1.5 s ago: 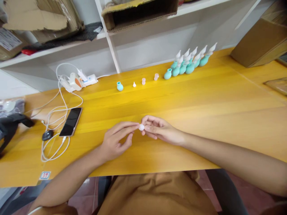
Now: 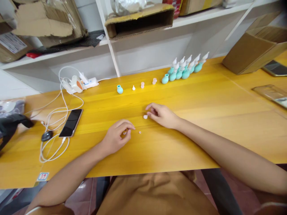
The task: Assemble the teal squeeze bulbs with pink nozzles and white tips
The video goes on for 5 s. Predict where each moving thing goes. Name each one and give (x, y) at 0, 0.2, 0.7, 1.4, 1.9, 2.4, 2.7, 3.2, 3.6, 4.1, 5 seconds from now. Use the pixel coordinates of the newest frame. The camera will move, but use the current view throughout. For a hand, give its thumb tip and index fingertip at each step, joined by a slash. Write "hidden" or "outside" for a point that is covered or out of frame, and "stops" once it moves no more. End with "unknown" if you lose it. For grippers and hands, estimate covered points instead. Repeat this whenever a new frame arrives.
translucent pink nozzle: (143, 85) (143, 85) (143, 85) (148, 104) (145, 128) (138, 137) (141, 133) (142, 130) (142, 131) (140, 133) (140, 139)
tiny clear valve: (140, 132) (140, 132) (140, 132) hidden hidden hidden hidden (134, 130) (135, 130) (135, 132) hidden
left hand: (129, 129)/(134, 130) (130, 130)/(135, 130) (131, 132)/(135, 133) (139, 135)/(142, 133) (135, 133)/(136, 134) (136, 133)/(136, 133) (133, 131)/(136, 131) (134, 131)/(133, 130) (135, 132)/(133, 130) (136, 134)/(134, 133) (139, 142)/(135, 138)
right hand: (148, 113)/(147, 112) (149, 103)/(152, 105) (146, 93)/(155, 96) (145, 100)/(149, 104) (141, 136)/(144, 132) (141, 139)/(139, 135) (144, 137)/(140, 133) (144, 132)/(142, 131) (143, 132)/(142, 130) (142, 135)/(140, 132) (142, 142)/(139, 138)

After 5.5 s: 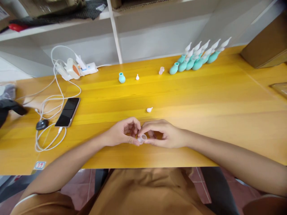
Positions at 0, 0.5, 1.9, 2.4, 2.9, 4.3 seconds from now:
white pointed tip: (149, 109) (149, 109) (147, 112) (146, 122) (144, 125) (145, 129)
translucent pink nozzle: (142, 139) (143, 139) (137, 123) (137, 124) (137, 126) (138, 130)
left hand: (142, 146)/(138, 131) (141, 145)/(138, 132) (138, 126)/(134, 122) (138, 127)/(135, 123) (139, 129)/(135, 121) (142, 138)/(137, 125)
right hand: (145, 144)/(139, 139) (145, 145)/(140, 140) (148, 117)/(147, 113) (147, 127)/(143, 122) (145, 130)/(145, 126) (148, 131)/(156, 134)

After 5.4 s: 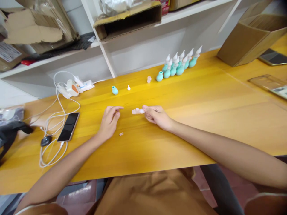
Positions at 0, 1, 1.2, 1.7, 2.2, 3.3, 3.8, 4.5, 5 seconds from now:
white pointed tip: (142, 111) (139, 120) (137, 127) (136, 130) (142, 137) (145, 146) (143, 143) (141, 130) (138, 118)
translucent pink nozzle: (136, 111) (133, 121) (131, 129) (131, 132) (137, 138) (140, 146) (139, 142) (135, 131) (135, 122)
teal squeeze bulb: (115, 91) (120, 132) (120, 135) (121, 136) (123, 141) (129, 146) (129, 142) (123, 132) (124, 129)
left hand: (119, 113)/(122, 108) (125, 133)/(116, 133) (128, 136)/(116, 136) (129, 139)/(123, 132) (132, 143)/(132, 138) (134, 149)/(135, 144) (134, 146)/(134, 141) (127, 136)/(127, 127) (131, 141)/(123, 125)
right hand: (143, 107)/(154, 117) (139, 115)/(150, 124) (137, 123)/(150, 131) (136, 129)/(149, 133) (135, 146)/(142, 139) (137, 149)/(145, 144) (135, 146)/(144, 142) (137, 120)/(148, 131) (137, 111)/(149, 120)

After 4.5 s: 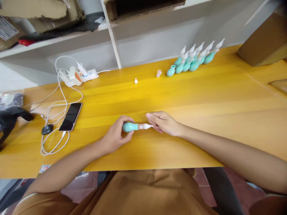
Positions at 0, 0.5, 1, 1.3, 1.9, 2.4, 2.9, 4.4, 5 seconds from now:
white pointed tip: (148, 126) (150, 113) (216, 47) (203, 54) (198, 58) (206, 52) stops
translucent pink nozzle: (141, 127) (144, 117) (210, 54) (199, 59) (194, 63) (201, 58) stops
teal squeeze bulb: (130, 127) (135, 123) (204, 61) (195, 65) (191, 67) (197, 64) stops
white pointed tip: (136, 81) (136, 81) (136, 81) (136, 81) (136, 81) (136, 81) (136, 81) hidden (134, 128)
left hand: (132, 131)/(133, 122) (138, 137)/(130, 119) (126, 126)/(133, 129) (126, 125)/(130, 129) (125, 123)/(127, 127) (126, 123)/(127, 127) (124, 123)/(128, 124) (126, 128)/(128, 129) (129, 128)/(129, 127)
right hand: (146, 115)/(155, 127) (148, 105)/(159, 116) (224, 39)/(231, 40) (215, 46)/(223, 45) (213, 46)/(219, 45) (223, 36)/(231, 38) (177, 39)/(177, 41) (137, 123)/(146, 128) (134, 118)/(145, 130)

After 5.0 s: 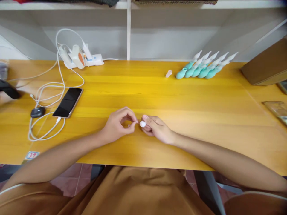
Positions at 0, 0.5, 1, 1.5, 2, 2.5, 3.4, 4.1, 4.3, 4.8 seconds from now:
white pointed tip: (143, 124) (144, 124) (146, 121) (147, 120) (147, 120) (141, 122) (144, 118) stops
translucent pink nozzle: (169, 73) (169, 73) (169, 73) (169, 73) (169, 73) (169, 73) hidden hidden hidden (159, 118)
left hand: (135, 123)/(136, 122) (138, 128)/(136, 128) (139, 128)/(137, 129) (138, 129)/(138, 130) (138, 127)/(137, 129) (125, 124)/(130, 119) (127, 124)/(128, 124) (128, 124)/(129, 125) (128, 124)/(131, 124) (134, 126)/(135, 126)
right hand: (143, 114)/(150, 128) (143, 116)/(151, 128) (145, 113)/(152, 126) (145, 112)/(152, 126) (146, 111)/(152, 125) (141, 118)/(143, 121) (168, 76)/(162, 73) (155, 103)/(160, 103) (154, 117)/(159, 115) (151, 129)/(155, 121)

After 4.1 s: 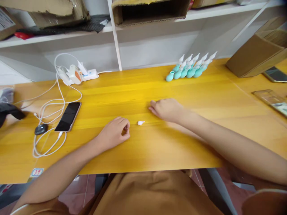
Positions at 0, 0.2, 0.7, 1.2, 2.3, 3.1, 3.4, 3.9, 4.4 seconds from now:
translucent pink nozzle: hidden hidden (154, 121) (147, 138) (147, 136) (148, 132) (149, 133) (152, 120) (151, 124)
left hand: (126, 130)/(127, 131) (126, 130)/(128, 131) (132, 132)/(132, 132) (137, 139)/(138, 137) (141, 140)/(140, 139) (138, 140)/(143, 134) (138, 140)/(143, 134) (135, 135)/(140, 127) (135, 135)/(140, 134)
right hand: (150, 107)/(155, 106) (150, 121)/(156, 118) (148, 132)/(151, 125) (143, 149)/(146, 141) (142, 148)/(146, 140) (144, 142)/(148, 135) (144, 144)/(147, 135) (146, 126)/(151, 122) (147, 131)/(148, 127)

